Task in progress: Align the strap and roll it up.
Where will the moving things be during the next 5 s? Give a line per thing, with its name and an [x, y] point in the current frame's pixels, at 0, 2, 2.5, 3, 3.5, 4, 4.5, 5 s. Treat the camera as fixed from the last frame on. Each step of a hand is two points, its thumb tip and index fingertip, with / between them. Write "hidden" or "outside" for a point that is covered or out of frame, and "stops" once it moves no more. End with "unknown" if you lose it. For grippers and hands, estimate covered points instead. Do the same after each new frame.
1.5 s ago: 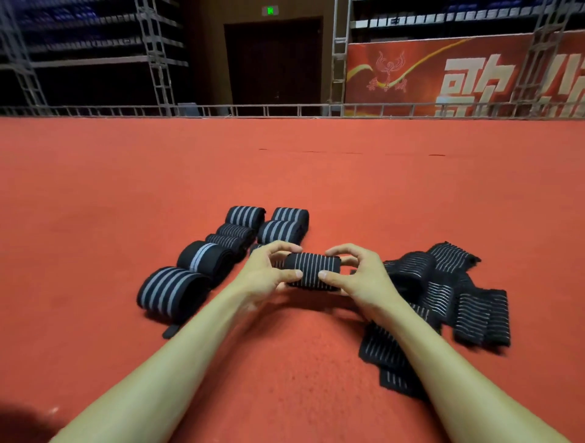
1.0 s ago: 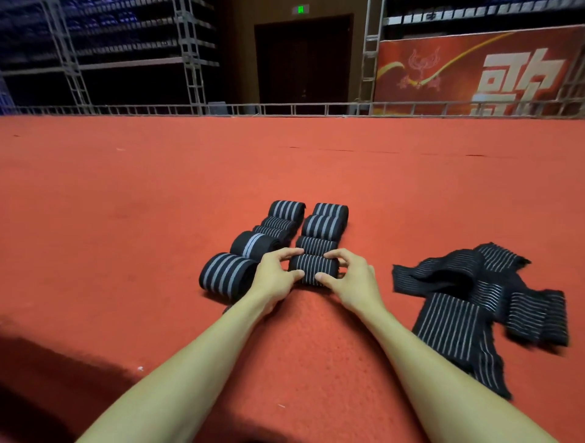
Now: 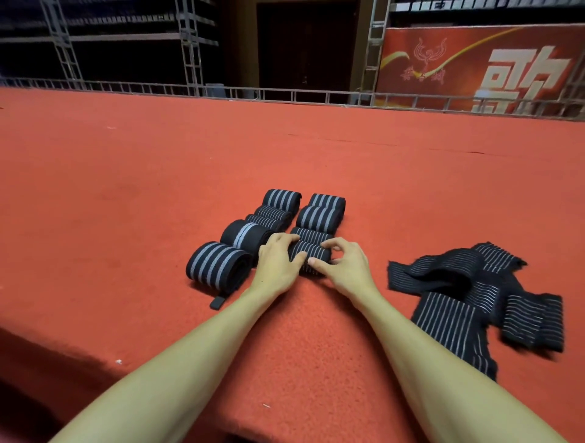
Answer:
black pinstriped elastic strap: [452, 327] [359, 339] [332, 325] [339, 329] [391, 317] [380, 332] [381, 349] [382, 371]
right hand: [307, 260]/[319, 245] [437, 325]/[443, 310] [437, 310]/[444, 292] [430, 294]/[439, 286] [422, 309]/[434, 304] [425, 312]/[434, 306] [419, 314]/[435, 297] [430, 332]/[440, 314]

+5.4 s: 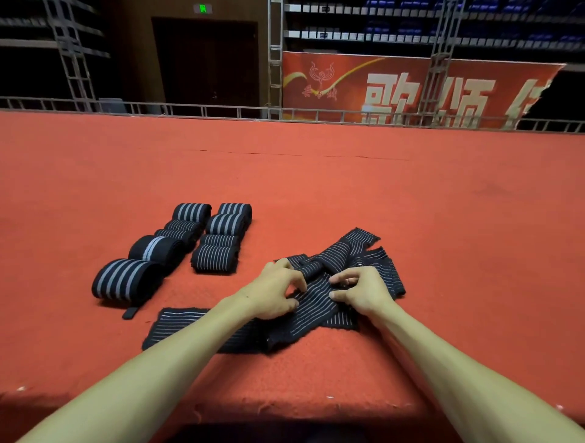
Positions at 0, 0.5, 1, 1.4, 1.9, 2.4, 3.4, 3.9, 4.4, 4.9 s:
black pinstriped elastic strap: [285, 329] [289, 331] [296, 328] [294, 327] [296, 318] [307, 250] [420, 237] [427, 303] [419, 326] [418, 327]
left hand: [298, 300]/[307, 285] [325, 284]/[330, 278] [339, 276]/[333, 283] [321, 284]/[330, 284] [297, 248]/[314, 246] [307, 266]/[314, 229] [404, 285]/[409, 244] [393, 299]/[392, 288] [396, 279]/[392, 260] [392, 282]/[378, 267]
right hand: [327, 297]/[329, 285] [338, 289]/[337, 279] [331, 296]/[344, 286] [336, 297]/[339, 286] [319, 268]/[322, 264] [333, 210]/[325, 188] [460, 163]/[471, 125] [454, 252]/[453, 227] [447, 287]/[449, 264] [445, 286]/[445, 264]

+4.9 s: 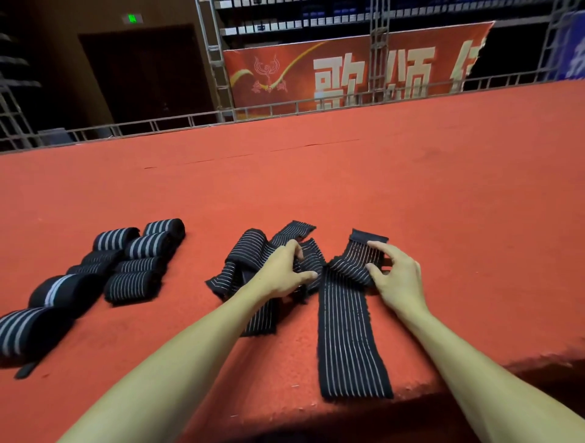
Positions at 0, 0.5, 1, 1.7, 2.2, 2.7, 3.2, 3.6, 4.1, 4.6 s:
black pinstriped elastic strap: [347, 312] [349, 309] [331, 256] [266, 188] [252, 179] [192, 173] [192, 175] [203, 195] [219, 186] [223, 192]
black pinstriped elastic strap: [310, 265] [295, 278] [253, 233] [203, 156] [183, 171] [305, 159] [263, 158] [257, 181] [224, 186] [227, 192]
left hand: [315, 272]/[300, 260] [261, 293]/[281, 281] [241, 211]/[245, 205] [194, 41]/[182, 13] outside outside outside outside outside [165, 6]/outside
right hand: [368, 266]/[365, 243] [372, 263]/[370, 239] [334, 167]/[321, 137] [226, 7]/outside outside outside outside outside outside [240, 9]/outside

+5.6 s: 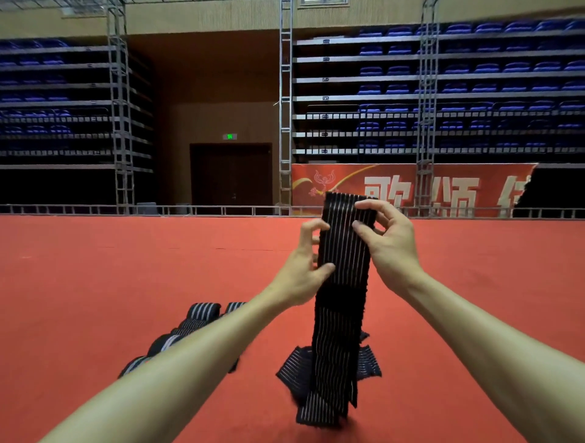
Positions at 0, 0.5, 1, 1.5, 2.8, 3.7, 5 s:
black pinstriped elastic strap: [340, 301] [363, 313] [367, 388] [357, 434] [364, 422] [316, 329] [310, 307]
left hand: [327, 260]/[328, 229] [360, 334]/[360, 279] [305, 413]/[320, 382] [290, 430]/[297, 424] [346, 342]/[347, 332] [302, 289]/[305, 288] [303, 277]/[302, 270]
right hand: [354, 223]/[353, 209] [371, 229]/[383, 204] [430, 334]/[443, 316] [432, 423]/[441, 392] [366, 356]/[362, 339] [316, 292]/[316, 287] [316, 275]/[315, 268]

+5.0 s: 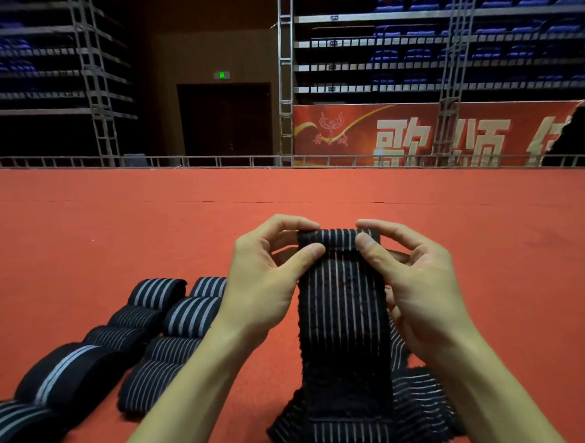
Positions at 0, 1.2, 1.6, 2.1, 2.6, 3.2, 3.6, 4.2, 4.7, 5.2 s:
black pinstriped elastic strap: [344, 320] [334, 309] [336, 306] [339, 302] [341, 302] [339, 294] [339, 285] [339, 279] [343, 294] [339, 295]
left hand: [322, 247]/[323, 231] [329, 233]/[334, 237] [329, 254]/[331, 225] [326, 240]/[327, 225] [326, 237]/[327, 225] [335, 240]/[328, 218] [320, 245]/[319, 215] [322, 239]/[327, 235] [334, 250]/[329, 212] [326, 263]/[331, 233]
right hand: [360, 244]/[352, 226] [347, 254]/[353, 233] [355, 247]/[348, 223] [350, 253]/[350, 218] [348, 254]/[353, 226] [347, 243]/[349, 225] [350, 254]/[349, 215] [344, 262]/[347, 227] [343, 254]/[341, 237] [350, 246]/[342, 229]

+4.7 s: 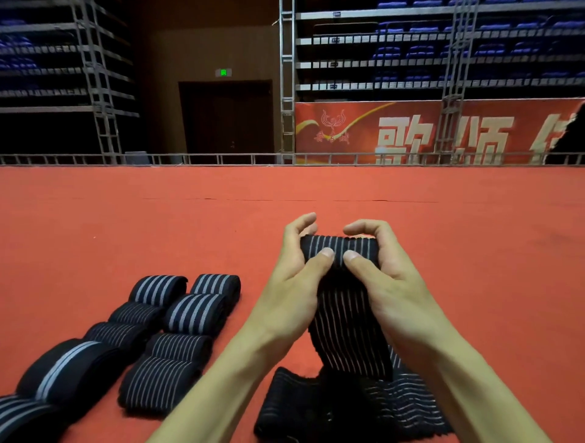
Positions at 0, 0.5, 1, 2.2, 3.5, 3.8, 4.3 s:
black pinstriped elastic strap: [343, 292] [339, 293] [345, 277] [342, 259] [193, 402] outside [135, 431]
left hand: [334, 248]/[329, 210] [326, 261]/[331, 230] [331, 246]/[334, 224] [340, 254]/[332, 236] [176, 405]/[174, 378] [124, 441]/[122, 410] [120, 421]/[131, 393]
right hand: [343, 251]/[341, 234] [350, 244]/[342, 226] [358, 240]/[350, 215] [345, 252]/[355, 238] [197, 436]/[217, 393] outside/[161, 423] [136, 427]/[163, 408]

